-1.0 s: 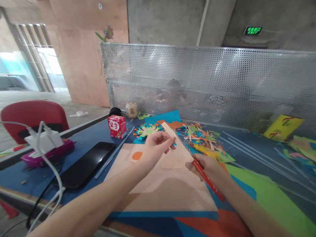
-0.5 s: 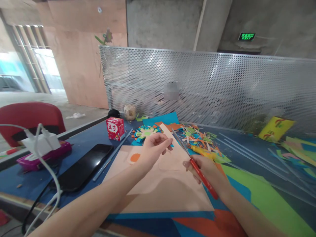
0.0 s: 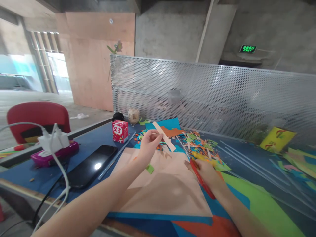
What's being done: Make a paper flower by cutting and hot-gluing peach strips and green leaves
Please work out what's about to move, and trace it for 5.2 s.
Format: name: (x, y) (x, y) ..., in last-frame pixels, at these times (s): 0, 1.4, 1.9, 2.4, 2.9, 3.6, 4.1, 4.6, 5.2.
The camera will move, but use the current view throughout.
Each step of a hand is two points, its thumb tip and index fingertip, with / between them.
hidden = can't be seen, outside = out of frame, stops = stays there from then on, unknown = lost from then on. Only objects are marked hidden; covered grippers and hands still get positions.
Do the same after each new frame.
red and yellow scissors: (195, 169) (181, 172) (187, 167) (190, 166) (187, 164) (189, 172) (183, 172) (184, 177) (185, 183)
peach paper strip: (164, 136) (161, 141) (150, 130) (162, 141) (163, 142) (158, 139) (155, 139) (155, 138) (157, 144)
left hand: (165, 134)/(161, 134) (160, 144)/(159, 148) (149, 133)/(150, 137) (159, 142)/(160, 148) (161, 143)/(160, 149) (157, 139)/(155, 145) (155, 139)/(153, 145) (155, 139)/(155, 144) (158, 144)/(156, 148)
right hand: (185, 162)/(193, 171) (184, 175)/(187, 175) (184, 169)/(191, 170) (183, 166)/(190, 164) (181, 166)/(187, 165) (181, 174)/(194, 177) (176, 168)/(176, 166) (170, 155)/(167, 156) (164, 156)/(162, 157)

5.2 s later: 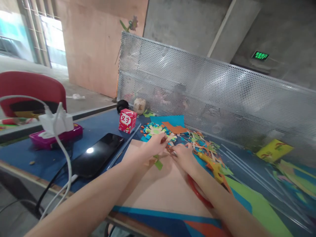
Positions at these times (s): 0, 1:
peach paper strip: (167, 140) (169, 149)
right hand: (172, 153)/(169, 153) (176, 170)/(168, 169)

